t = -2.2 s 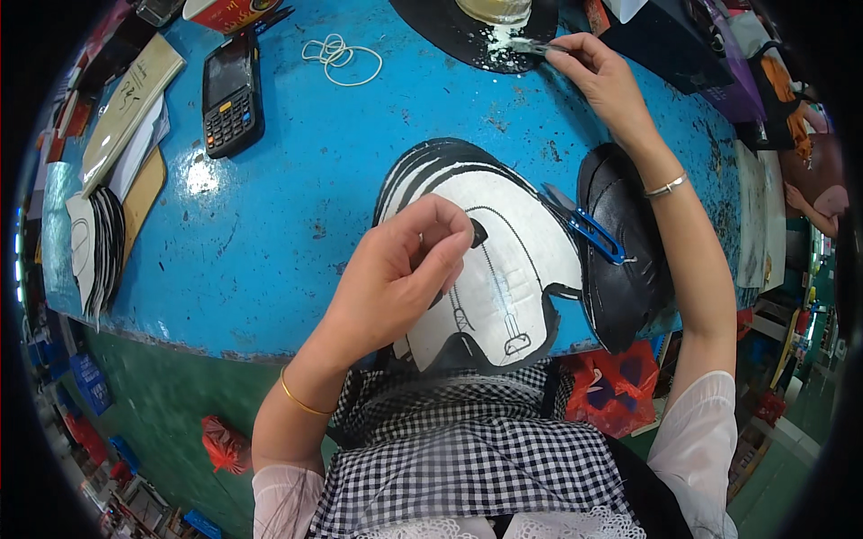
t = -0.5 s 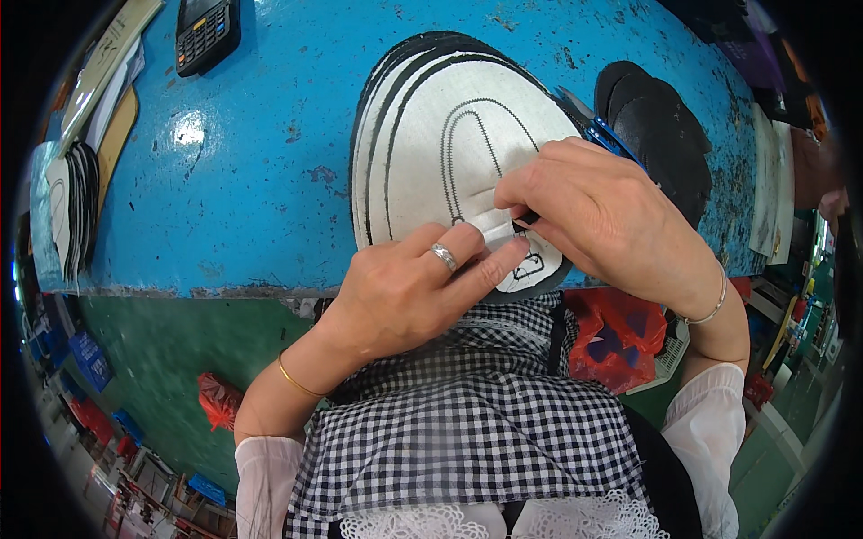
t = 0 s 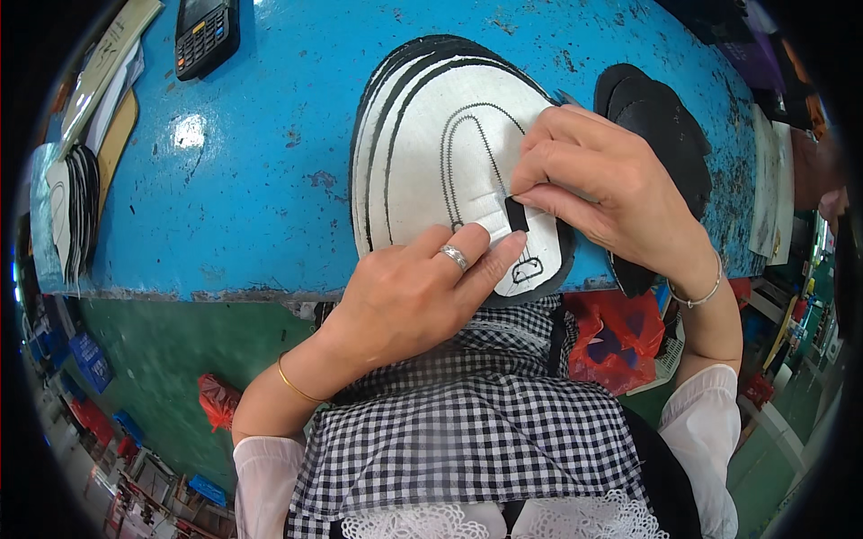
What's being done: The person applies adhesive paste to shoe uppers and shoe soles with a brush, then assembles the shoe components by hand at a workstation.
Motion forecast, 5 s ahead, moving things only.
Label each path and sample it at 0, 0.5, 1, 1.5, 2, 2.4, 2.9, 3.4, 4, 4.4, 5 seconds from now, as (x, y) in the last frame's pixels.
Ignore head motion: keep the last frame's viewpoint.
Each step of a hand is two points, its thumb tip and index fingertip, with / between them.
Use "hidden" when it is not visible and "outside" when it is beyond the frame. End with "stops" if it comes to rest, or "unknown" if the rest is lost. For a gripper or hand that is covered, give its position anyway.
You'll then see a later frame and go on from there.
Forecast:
blue thread snips: (566, 100) (566, 100) (566, 100) (566, 100) (566, 100) (591, 132) (640, 217) (525, 238) (749, 282) (521, 282) (552, 274)
short black ribbon piece: (515, 214) (512, 208) (510, 201) (514, 223) (513, 211) (513, 211) (513, 211) (510, 189) hidden hidden hidden
black shoe upper with white lining: (479, 175) (479, 175) (479, 175) (479, 175) (479, 175) (479, 175) (479, 175) (492, 192) (653, 152) stops
left hand: (459, 271)/(515, 238) (462, 273)/(516, 239) (453, 267)/(506, 242) (461, 262)/(486, 175) (468, 251)/(495, 181) (402, 231)/(411, 202) (471, 222)/(489, 200) (387, 186)/(388, 162) (435, 207)/(462, 169) (478, 218)/(469, 128) (489, 268)/(475, 169)
right hand: (530, 200)/(535, 183) (515, 186)/(524, 173) (515, 178)/(523, 164) (531, 262)/(526, 247) (533, 295)/(535, 290) (595, 147)/(600, 116) (604, 204)/(616, 180) (523, 230)/(524, 194) (699, 262)/(690, 222) (444, 313)/(461, 254) (481, 304)/(490, 273)

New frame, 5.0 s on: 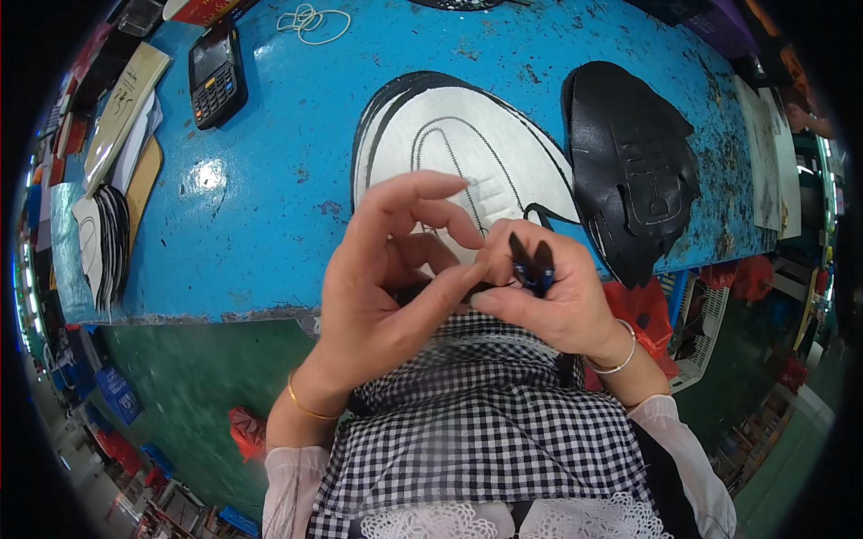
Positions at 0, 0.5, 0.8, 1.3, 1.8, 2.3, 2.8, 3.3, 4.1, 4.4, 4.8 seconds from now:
blue thread snips: (533, 267) (547, 265) (582, 181) (511, 221) (511, 217) (509, 193) (519, 188) (489, 202) (559, 212) (537, 230) (527, 204)
long black ribbon: (438, 290) (428, 287) (459, 207) (468, 191) (456, 173) (453, 167) (439, 146) (301, 212) (477, 184) (470, 181) (463, 171)
black shoe upper with white lining: (467, 178) (467, 178) (467, 178) (467, 178) (467, 178) (467, 178) (467, 178) (455, 180) (624, 143) stops
left hand: (472, 265)/(448, 182) (468, 310)/(463, 292) (462, 238)/(465, 224) (464, 209)/(463, 200) (443, 179)/(437, 161) (442, 172)/(442, 159) (444, 168)/(439, 161) (391, 98)/(400, 90) (479, 205)/(476, 197) (466, 185)/(448, 170) (462, 177)/(454, 169)
right hand: (474, 301)/(480, 273) (506, 299)/(497, 287) (570, 194)/(572, 177) (532, 226)/(534, 210) (520, 215)/(522, 199) (518, 200)/(523, 176) (510, 203)/(525, 176) (493, 186)/(497, 182) (573, 211)/(573, 194) (555, 226)/(550, 210) (535, 188)/(527, 177)

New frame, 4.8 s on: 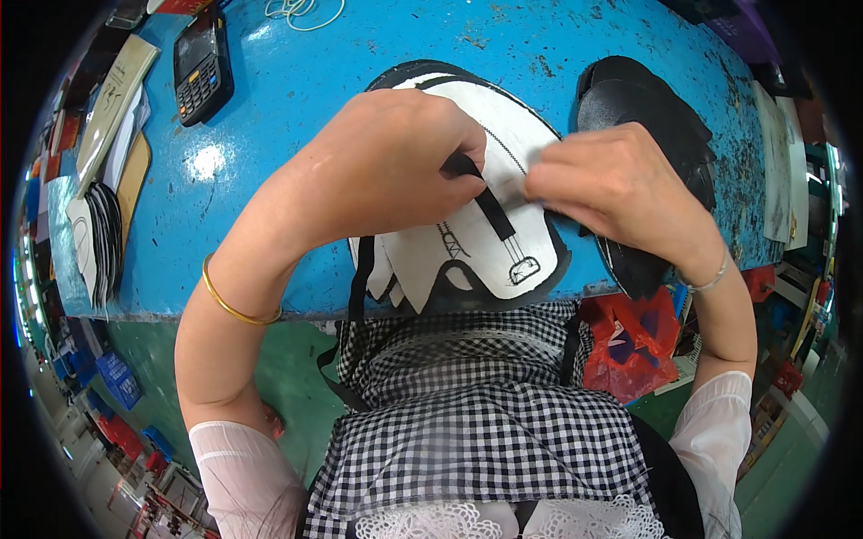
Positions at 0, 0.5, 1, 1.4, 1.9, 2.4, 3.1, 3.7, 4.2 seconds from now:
blue thread snips: (536, 210) (522, 172) (468, 255) (560, 143) (760, 169) (505, 222) (494, 186) (517, 169) (458, 208)
long black ribbon: (467, 171) (466, 167) (423, 119) (292, 274) (430, 177) (455, 177) (448, 159) (432, 132) (287, 244)
black shoe upper with white lining: (485, 199) (485, 199) (485, 199) (488, 153) (641, 160) stops
black shoe upper with white lining: hidden hidden hidden (465, 190) (465, 190) (465, 190) (465, 190) (465, 190) (445, 184)
left hand: (465, 178)/(456, 168) (456, 182)/(453, 167) (454, 139)/(449, 133) (350, 152)/(364, 138) (447, 196)/(450, 191) (454, 186)/(439, 165) (438, 163)/(431, 154) (437, 157)/(428, 147) (357, 76)/(380, 72)
right hand: (545, 192)/(537, 182) (520, 191)/(538, 160) (510, 264)/(487, 228) (525, 171)/(517, 166) (753, 174)/(746, 156) (534, 224)/(533, 207) (520, 199)/(513, 180) (504, 186)/(523, 161) (478, 194)/(468, 165)

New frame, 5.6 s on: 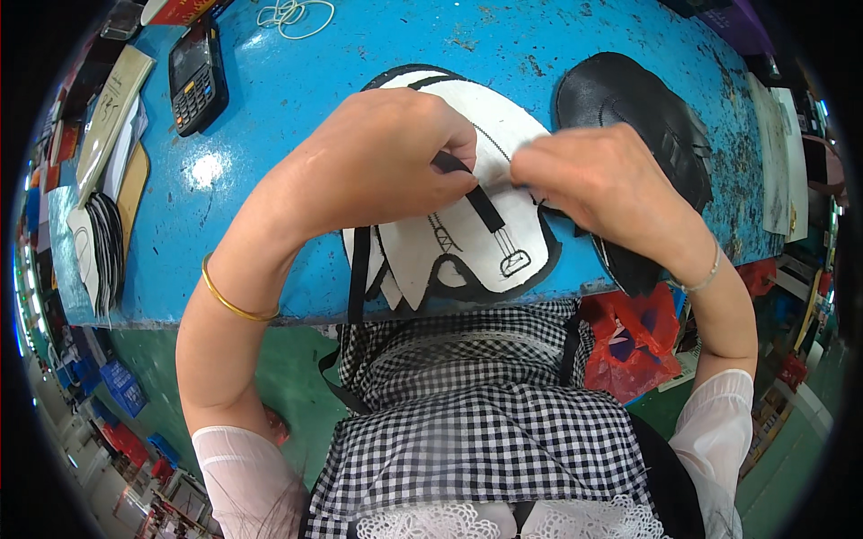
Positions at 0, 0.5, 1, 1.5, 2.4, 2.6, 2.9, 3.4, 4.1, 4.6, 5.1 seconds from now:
small glue brush: hidden hidden outside outside outside (479, 170) (459, 170) (450, 167) outside hidden hidden
blue thread snips: hidden (558, 136) (569, 86) (569, 86) (569, 86) (569, 86) (569, 86) (569, 86) (569, 86) (569, 86) (562, 237)
long black ribbon: (458, 172) (462, 179) hidden hidden hidden hidden hidden hidden hidden (382, 297) (402, 307)
left hand: (457, 176)/(443, 166) (460, 189)/(450, 170) (500, 316)/(524, 295) (477, 300)/(523, 276) (447, 312)/(480, 288) (446, 310)/(479, 286) (448, 306)/(478, 284) (447, 309)/(477, 285) (451, 316)/(465, 297) (419, 266)/(425, 244) (430, 275)/(430, 253)
right hand: (533, 190)/(528, 177) (571, 152)/(566, 121) (553, 32)/(555, 8) outside outside (509, 188)/(496, 154) (487, 191)/(472, 160) (481, 186)/(467, 157) outside (561, 72)/(560, 36) (529, 271)/(519, 222)

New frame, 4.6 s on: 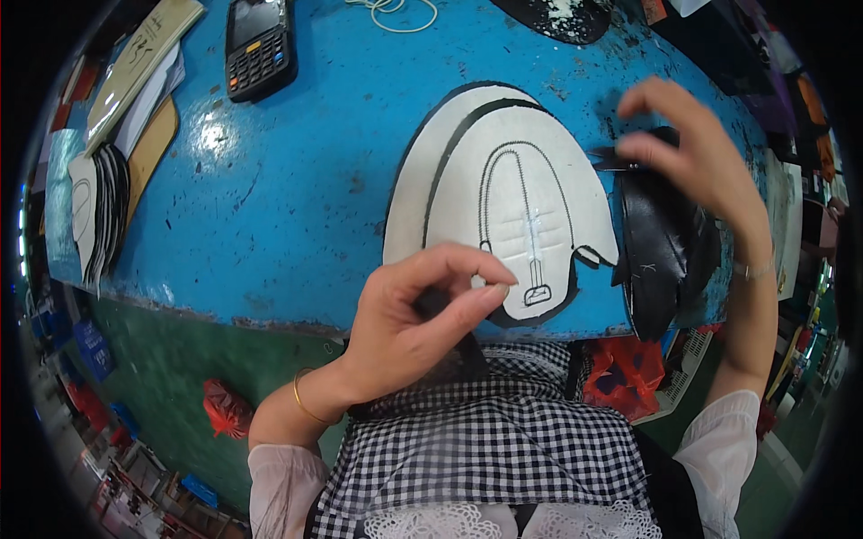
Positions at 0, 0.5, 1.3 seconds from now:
blue thread snips: (623, 159) (616, 290) (642, 207)
long black ribbon: (452, 323) (477, 337) (499, 219)
left hand: (494, 299)/(502, 279) (508, 311)/(516, 292) (509, 264)/(509, 247)
right hand: (628, 137)/(634, 103) (587, 317)/(584, 272) (626, 229)/(632, 218)

